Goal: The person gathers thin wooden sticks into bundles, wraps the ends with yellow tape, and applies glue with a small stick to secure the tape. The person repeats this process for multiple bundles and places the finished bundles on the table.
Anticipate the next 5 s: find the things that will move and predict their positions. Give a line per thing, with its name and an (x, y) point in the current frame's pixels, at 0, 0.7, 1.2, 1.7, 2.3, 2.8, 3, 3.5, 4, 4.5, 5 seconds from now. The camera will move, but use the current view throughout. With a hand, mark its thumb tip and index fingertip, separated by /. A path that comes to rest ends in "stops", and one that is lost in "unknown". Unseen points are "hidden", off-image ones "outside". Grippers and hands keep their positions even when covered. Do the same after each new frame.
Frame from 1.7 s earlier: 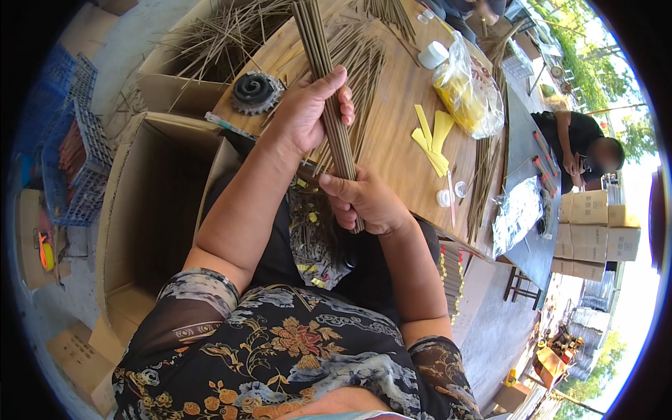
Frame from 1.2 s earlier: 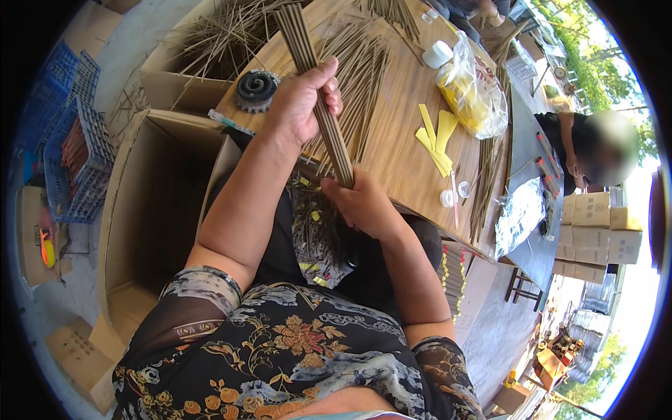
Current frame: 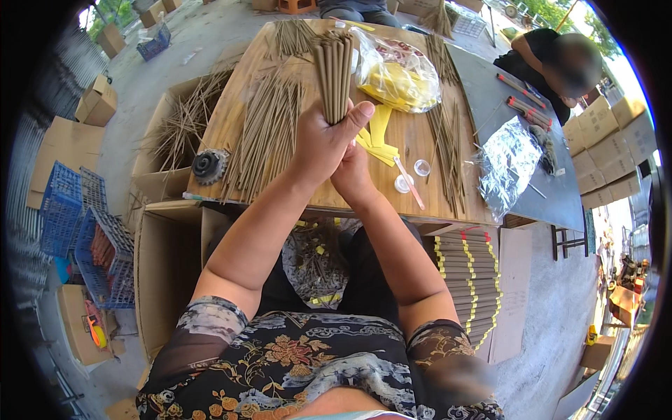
bundle of thin brown sticks: (337, 118) (292, 118) (295, 124) (326, 127) (316, 118) (201, 192) (305, 283) (298, 296) (293, 273) (300, 261) (305, 265)
left hand: (368, 106)/(352, 121) (315, 85)/(305, 119) (355, 132)/(328, 160) (356, 125)/(342, 140) (346, 115)/(333, 139) (270, 193)/(255, 212) (335, 289)/(334, 259) (318, 303)/(309, 280) (312, 278)/(301, 268) (301, 268)/(291, 250) (315, 269)/(307, 249)
right hand: (318, 147)/(319, 133) (294, 183)/(301, 177) (290, 192)/(295, 170) (312, 157)/(316, 141) (302, 180)/(309, 169) (338, 198)/(345, 176) (253, 314)/(243, 212) (334, 248)/(323, 274) (296, 225)/(294, 233) (324, 202)/(323, 237) (315, 222)/(316, 242)

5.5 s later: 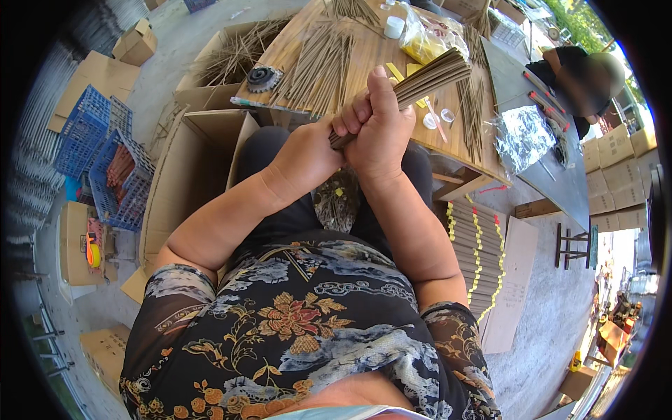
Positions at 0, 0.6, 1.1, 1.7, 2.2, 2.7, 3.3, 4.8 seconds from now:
bundle of thin brown sticks: (349, 132) (349, 135) (339, 154) (337, 145) (317, 116) (303, 101) (297, 95) (310, 140)
yellow paper strip: hidden hidden hidden hidden hidden (365, 91) (362, 119) (308, 146)
left hand: (350, 151)/(343, 134) (354, 155)/(347, 143) (345, 171)/(339, 151) (323, 152)/(328, 174) (307, 127)/(314, 145) (293, 102)/(305, 121) (286, 93)/(298, 115) (295, 141)/(316, 153)
right hand: (381, 73)/(373, 97) (375, 74)/(371, 97) (376, 86)/(372, 105) (351, 86)/(353, 108) (394, 30)/(387, 34) (354, 105)/(368, 93) (369, 128)/(369, 127) (307, 148)/(319, 160)

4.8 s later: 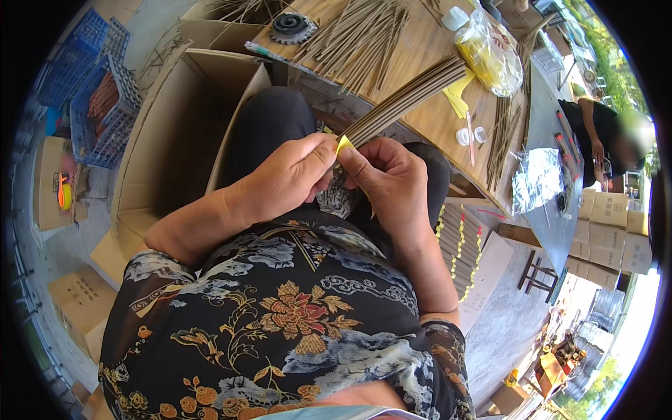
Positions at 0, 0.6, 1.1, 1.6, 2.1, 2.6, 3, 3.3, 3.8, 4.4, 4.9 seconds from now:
bundle of thin brown sticks: (349, 140) (353, 145) (355, 147) (362, 142) (374, 154) (383, 170) (386, 174) (382, 164) (384, 162) (384, 158) (381, 142)
yellow paper strip: (344, 146) (351, 149) (353, 153) (356, 148) (365, 156) (353, 157) (357, 157) (356, 150) (361, 166) stops
left hand: (334, 140)/(349, 153) (341, 141)/(353, 170) (343, 141)/(353, 172) (345, 144)/(357, 147) (358, 156)/(372, 137) (365, 167)/(359, 131) (367, 170)/(371, 203) (366, 168)/(365, 190) (369, 176)/(382, 152) (352, 176)/(378, 141) (344, 156)/(374, 123)
right hand: (344, 152)/(352, 166) (350, 159)/(355, 168) (353, 160)/(360, 171) (356, 164)/(362, 165) (372, 172)/(356, 166) (378, 192)/(368, 169) (373, 196)/(375, 170) (377, 167)/(373, 158) (378, 162)/(377, 157) (381, 154)/(376, 153) (377, 144)/(372, 137)

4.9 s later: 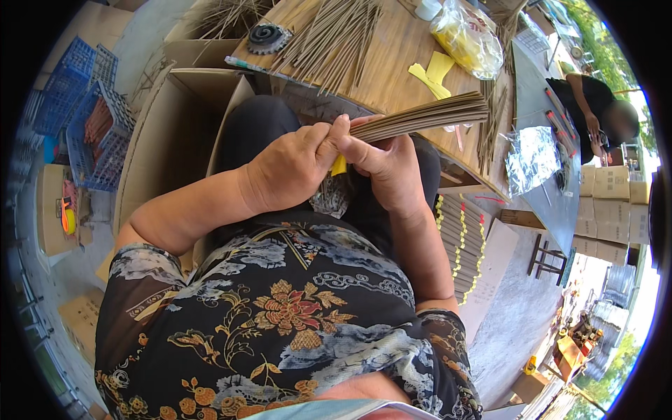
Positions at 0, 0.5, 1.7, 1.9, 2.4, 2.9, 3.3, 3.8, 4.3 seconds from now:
bundle of thin brown sticks: (355, 134) (355, 133) (375, 120) (378, 95) (394, 71) (387, 62) (375, 65) (371, 65) (372, 60)
yellow paper strip: (339, 164) (346, 146) (345, 134) (357, 125) (391, 86) (387, 74) (362, 71) (359, 73) (366, 74)
small flat glue stick: (458, 134) (458, 134) (458, 134) (458, 134) (469, 116) (404, 112) (375, 90) (370, 99) (382, 108)
left hand: (323, 154)/(345, 117) (327, 154)/(347, 115) (346, 136)/(351, 151) (352, 109)/(357, 124) (379, 67)/(391, 91) (372, 56)/(400, 81) (357, 55)/(387, 78) (352, 61)/(382, 84) (347, 51)/(385, 82)
right hand: (348, 136)/(345, 131) (340, 151)/(345, 130) (350, 159)/(368, 129) (395, 129)/(399, 116) (459, 132)/(459, 136) (407, 156)/(400, 131) (378, 146)/(394, 110) (379, 151)/(392, 116) (380, 156)/(391, 126)

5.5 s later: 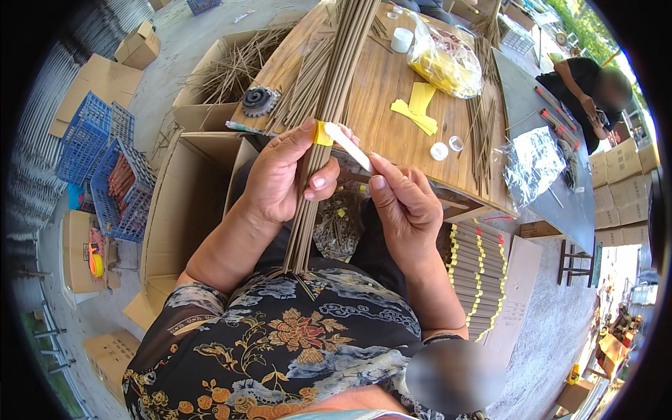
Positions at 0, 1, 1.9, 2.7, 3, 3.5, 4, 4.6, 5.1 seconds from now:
bundle of thin brown sticks: (330, 115) (356, 120) (358, 149) (348, 141) (338, 111) (340, 129) (306, 175) (308, 171) (308, 168)
yellow paper strip: (323, 133) (355, 135) (347, 175) (341, 156) (335, 131) (347, 174) hidden hidden hidden
small flat glue stick: (350, 147) (440, 141) (443, 151) stops
left hand: (306, 118)/(349, 135) (341, 121)/(359, 136) (328, 155)/(364, 172) (322, 139)/(363, 161) (321, 122)/(352, 126) (275, 93)/(297, 74) (277, 59)/(297, 68) (283, 49)/(298, 56) (301, 64)/(311, 67)
right hand: (371, 182)/(373, 159) (444, 152)/(447, 154) (349, 182)/(345, 150) (358, 162)/(345, 138) (379, 132)/(362, 102) (332, 155)/(326, 154) (280, 188)/(302, 188) (285, 168)/(302, 172) (283, 168)/(293, 167)

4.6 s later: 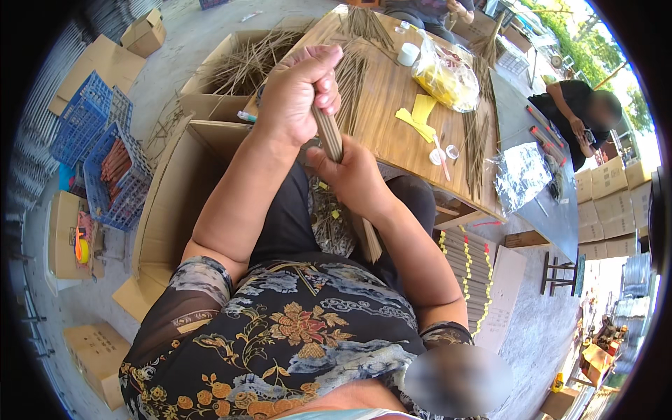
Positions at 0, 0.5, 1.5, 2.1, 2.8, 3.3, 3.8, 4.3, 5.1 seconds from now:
bundle of thin brown sticks: (336, 155) (337, 153) (336, 125) (329, 158) (291, 252) (303, 242) (294, 216) (280, 192) (278, 203)
yellow paper strip: hidden hidden hidden hidden (268, 269) (274, 264) (271, 230) (261, 207) (261, 216)
yellow paper strip: hidden hidden hidden hidden hidden hidden hidden (384, 120) (375, 149)
left hand: (333, 45)/(342, 53) (347, 60)/(353, 64) (372, 99)/(368, 96) (370, 153)/(370, 132) (355, 190)/(362, 208) (349, 186)/(355, 211) (340, 162)/(341, 188) (317, 147)/(320, 169) (322, 157)/(324, 176)
right hand: (311, 152)/(324, 159) (309, 153)/(317, 153) (323, 147)/(329, 126) (368, 151)/(401, 113) (357, 174)/(357, 182) (354, 200)/(348, 186) (348, 175)/(344, 160) (369, 137)/(393, 123) (381, 156)/(382, 153)

